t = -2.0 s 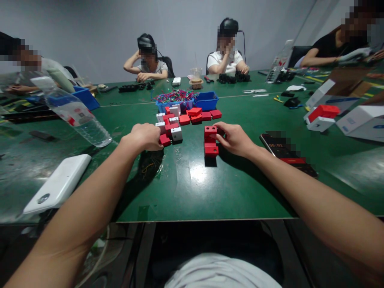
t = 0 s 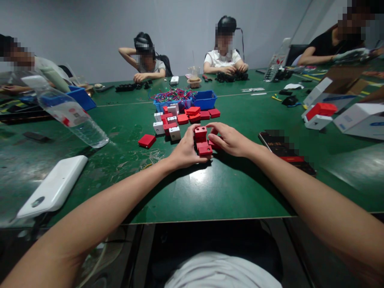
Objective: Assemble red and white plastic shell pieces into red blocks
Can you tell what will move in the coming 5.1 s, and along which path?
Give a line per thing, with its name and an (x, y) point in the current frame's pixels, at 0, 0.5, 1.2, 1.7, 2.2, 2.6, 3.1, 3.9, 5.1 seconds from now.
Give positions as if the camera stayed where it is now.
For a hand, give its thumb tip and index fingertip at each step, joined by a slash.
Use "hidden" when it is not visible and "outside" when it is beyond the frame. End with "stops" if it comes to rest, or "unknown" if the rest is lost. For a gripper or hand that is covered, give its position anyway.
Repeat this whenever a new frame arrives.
red plastic shell block: (211, 142) (215, 138) (216, 134) (218, 130) (220, 134) (218, 135) (218, 134) (221, 133) (218, 134)
right hand: (208, 138)/(204, 130) (213, 143)/(211, 126) (218, 128)/(217, 122) (217, 121)/(216, 125) (211, 137)/(217, 130) (212, 143)/(218, 131) (212, 129)/(218, 127) (218, 122)/(217, 128) (215, 141)/(215, 131)

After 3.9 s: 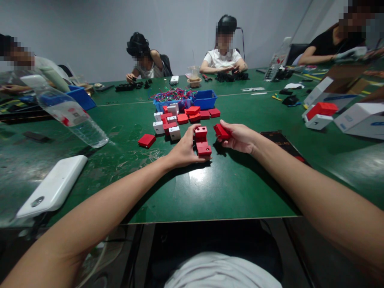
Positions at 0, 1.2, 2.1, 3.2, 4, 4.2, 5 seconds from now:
right hand: (218, 122)/(217, 128) (215, 141)/(215, 131) (213, 136)/(214, 127) (221, 137)/(215, 129) (216, 140)/(217, 130) (216, 139)/(218, 129) (216, 131)/(215, 127)

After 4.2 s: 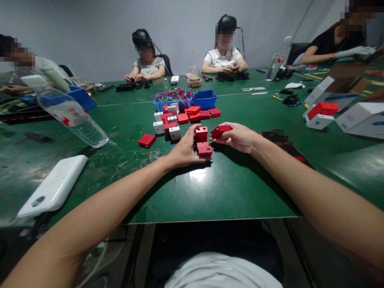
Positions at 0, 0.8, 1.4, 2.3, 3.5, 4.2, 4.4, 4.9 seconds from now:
right hand: (216, 139)/(218, 129) (216, 131)/(216, 127) (214, 138)/(216, 129) (214, 133)/(214, 129) (220, 135)/(222, 129) (216, 142)/(220, 130) (215, 142)/(219, 130) (216, 130)/(220, 126)

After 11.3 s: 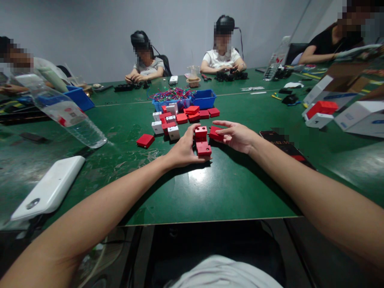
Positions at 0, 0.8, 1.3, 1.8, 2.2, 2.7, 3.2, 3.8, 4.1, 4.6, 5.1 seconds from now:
right hand: (215, 132)/(213, 122) (213, 130)/(215, 125) (212, 134)/(215, 127) (215, 138)/(216, 127) (217, 138)/(219, 127) (219, 137)/(218, 124) (219, 126)/(217, 123) (211, 135)/(213, 126) (212, 136)/(215, 128) (215, 138)/(217, 128) (220, 141)/(219, 128)

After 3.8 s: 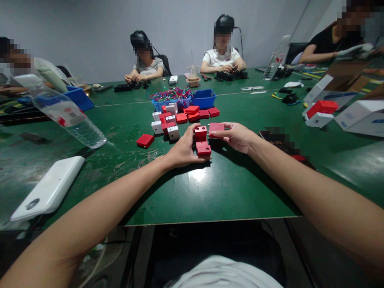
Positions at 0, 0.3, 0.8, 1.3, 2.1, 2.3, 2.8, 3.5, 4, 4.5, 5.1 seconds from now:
right hand: (211, 135)/(213, 126) (212, 136)/(214, 128) (215, 138)/(217, 128) (220, 141)/(218, 128) (216, 137)/(218, 127) (214, 140)/(216, 129) (207, 134)/(211, 130) (213, 141)/(212, 132) (210, 141)/(210, 133) (218, 140)/(214, 133) (216, 137)/(212, 130)

